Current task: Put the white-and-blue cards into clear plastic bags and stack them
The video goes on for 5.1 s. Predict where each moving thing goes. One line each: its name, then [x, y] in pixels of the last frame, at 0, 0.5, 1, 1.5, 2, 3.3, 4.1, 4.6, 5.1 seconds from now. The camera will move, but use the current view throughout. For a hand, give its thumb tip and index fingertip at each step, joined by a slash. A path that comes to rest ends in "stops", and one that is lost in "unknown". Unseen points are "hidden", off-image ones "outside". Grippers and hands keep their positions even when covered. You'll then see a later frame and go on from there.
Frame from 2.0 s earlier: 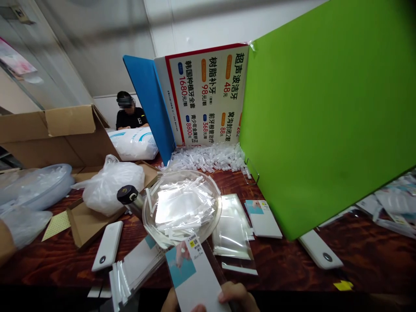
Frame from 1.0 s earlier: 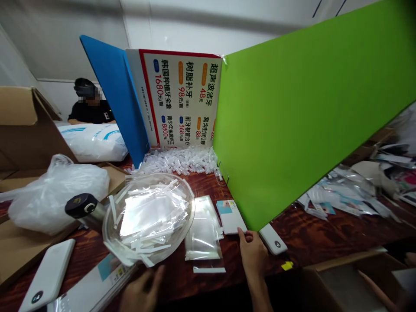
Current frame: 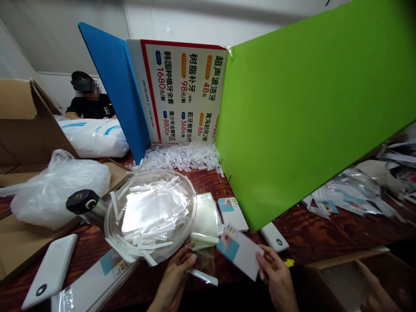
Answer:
white-and-blue card: [240, 252] [225, 276] [223, 272] [207, 269] [192, 277] [105, 274] stops
clear plastic bag: [203, 262] [200, 259] [208, 267] [205, 272] [196, 286] [99, 279] hidden hidden hidden
white-and-blue card: [232, 213] [232, 213] [232, 213] [232, 213] [232, 213] [232, 213] [242, 216] [240, 250] [220, 292]
clear plastic bag: hidden hidden hidden hidden hidden hidden [207, 238] [206, 243] [210, 246]
left hand: [197, 255]/[194, 246] [200, 260]/[196, 253] [213, 278]/[210, 270] [204, 261]/[207, 259] [192, 276]/[197, 277] [166, 268]/[167, 259] [199, 247]/[194, 234] [190, 246]/[191, 228] [202, 244]/[203, 246]
right hand: [256, 252]/[257, 247] [238, 266]/[236, 263] [238, 266]/[235, 261] [225, 281]/[222, 268] [202, 308]/[199, 265] [237, 222]/[244, 226] [249, 229]/[248, 235] [258, 253]/[253, 247] [234, 274]/[227, 279]

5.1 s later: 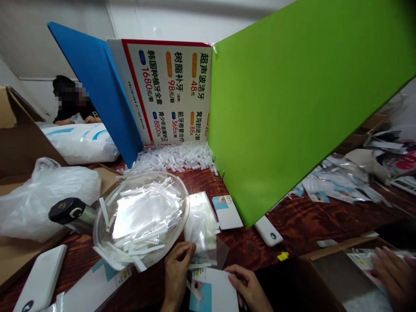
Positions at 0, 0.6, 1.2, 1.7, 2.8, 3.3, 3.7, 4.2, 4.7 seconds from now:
white-and-blue card: [214, 291] [214, 257] [220, 257] [220, 250] hidden [87, 278] stops
clear plastic bag: [203, 246] [201, 250] [204, 244] [213, 245] hidden [82, 283] stops
clear plastic bag: [211, 258] [203, 286] [203, 286] [203, 286] hidden hidden hidden [203, 265] [202, 251]
clear bowl of bags and strips: [141, 219] [141, 219] [141, 219] [141, 219] [141, 219] [141, 219] [141, 219] [142, 204] [142, 199]
left hand: [194, 244]/[196, 247] [195, 237]/[199, 244] [199, 231]/[201, 235] [210, 240]/[211, 245] unknown
right hand: [228, 272]/[222, 277] [233, 256]/[228, 253] [237, 256]/[233, 252] [240, 256]/[236, 249] unknown

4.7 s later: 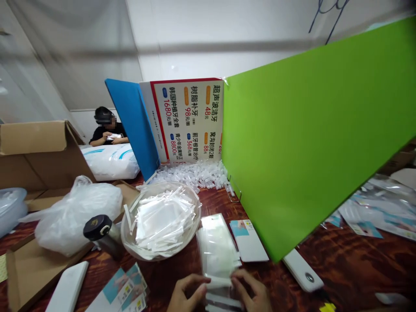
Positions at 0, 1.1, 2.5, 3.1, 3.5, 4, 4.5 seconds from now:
clear plastic bag: [222, 287] [225, 310] stops
white-and-blue card: [248, 240] [248, 239] outside [121, 294] outside hidden hidden
clear plastic bag: hidden [204, 271] outside [116, 302] outside hidden hidden
stack of bagged cards: [119, 296] [119, 296] [119, 296] [119, 296] outside outside outside
left hand: [206, 285]/[209, 280] [201, 263]/[195, 260] outside/[159, 310] outside/[107, 277] outside/[125, 301] outside [130, 309]/[113, 281]
right hand: [234, 275]/[233, 278] [262, 253]/[267, 255] outside/[203, 298] [254, 257]/[267, 261] [162, 287]/[161, 284] outside/[142, 310] [167, 304]/[164, 304]

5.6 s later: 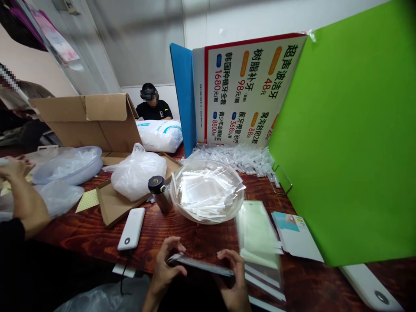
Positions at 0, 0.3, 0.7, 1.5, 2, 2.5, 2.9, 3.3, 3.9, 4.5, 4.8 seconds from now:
stack of bagged cards: [202, 265] [201, 264] [199, 257] stops
white-and-blue card: [296, 236] [296, 236] [296, 236] [300, 237] [304, 239] [293, 310] [274, 266] [261, 261] [190, 251] [194, 253] [194, 253]
clear plastic bag: hidden hidden hidden [259, 262] [250, 259] [254, 254] [269, 258] [272, 276] [186, 251] stops
left hand: [191, 273]/[182, 240] [191, 270]/[184, 242] [189, 248]/[184, 246] [253, 257]/[247, 245] [248, 237]/[234, 234] [240, 231]/[235, 227] [255, 242]/[247, 240] [263, 257]/[258, 250] [182, 242]/[194, 237] [238, 253]/[234, 245] [246, 245]/[244, 233]
right hand: [215, 268]/[225, 252] [213, 265]/[219, 251] [212, 256]/[214, 242] [315, 251]/[320, 262] [330, 260]/[328, 268] [323, 298]/[313, 294] [305, 277]/[298, 272] [285, 287]/[285, 260] [317, 251]/[317, 259] [313, 252]/[322, 261] [322, 252]/[326, 259]

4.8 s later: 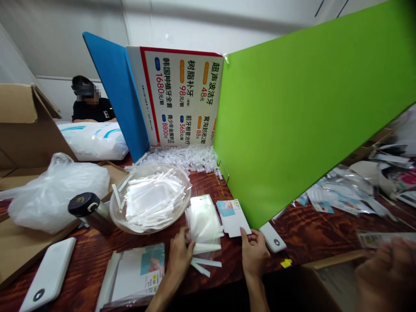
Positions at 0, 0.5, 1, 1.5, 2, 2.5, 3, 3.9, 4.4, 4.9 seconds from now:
white-and-blue card: [234, 218] [237, 230] [219, 254] [202, 243] [142, 270] [143, 269] [139, 270] stops
clear plastic bag: [204, 236] [205, 237] [203, 239] [207, 249] [138, 278] [136, 272] [133, 271] stops
white-and-blue card: hidden [233, 215] [233, 215] [233, 215] [233, 215] [233, 215] [239, 220] [210, 265] [217, 279] [212, 250]
clear plastic bag: hidden hidden hidden hidden hidden [205, 231] [205, 231] [191, 235] [194, 234] [201, 241]
left hand: [194, 241]/[192, 229] [195, 234]/[194, 236] [196, 231]/[198, 231] [206, 250]/[207, 249] [129, 279]/[137, 262] [120, 264]/[136, 252] [199, 241]/[194, 230] [189, 232]/[183, 231] [191, 233]/[186, 232] [202, 244]/[199, 240]
right hand: [244, 226]/[249, 230] [253, 235]/[252, 236] [236, 249]/[233, 252] [213, 258]/[217, 240] [243, 232]/[242, 233] [239, 227]/[244, 228] [247, 230]/[252, 234] [221, 253]/[219, 254] [224, 259]/[221, 260] [224, 248]/[222, 245]

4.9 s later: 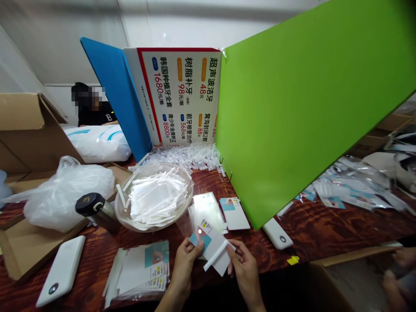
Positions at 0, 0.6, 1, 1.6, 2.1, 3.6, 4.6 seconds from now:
white-and-blue card: [213, 247] [199, 237] [141, 271] [144, 261] stops
clear plastic bag: [203, 238] [203, 246] [136, 276] [139, 262] stops
white-and-blue card: [235, 213] [235, 213] [235, 213] [236, 213] [237, 224] [218, 274] [198, 241]
clear plastic bag: hidden hidden [212, 240] [212, 240] [206, 229] [201, 236] [203, 252]
left hand: [204, 241]/[201, 238] [200, 253]/[200, 242] [125, 268]/[134, 259] [200, 241]/[193, 233] [196, 229]/[197, 234] [192, 227]/[197, 225] [201, 259]/[206, 266]
right hand: [226, 246]/[226, 243] [206, 261]/[211, 240] [244, 226]/[249, 226] [242, 224]/[247, 225] [251, 230]/[253, 230] [232, 257]/[231, 260] [205, 265]/[208, 243]

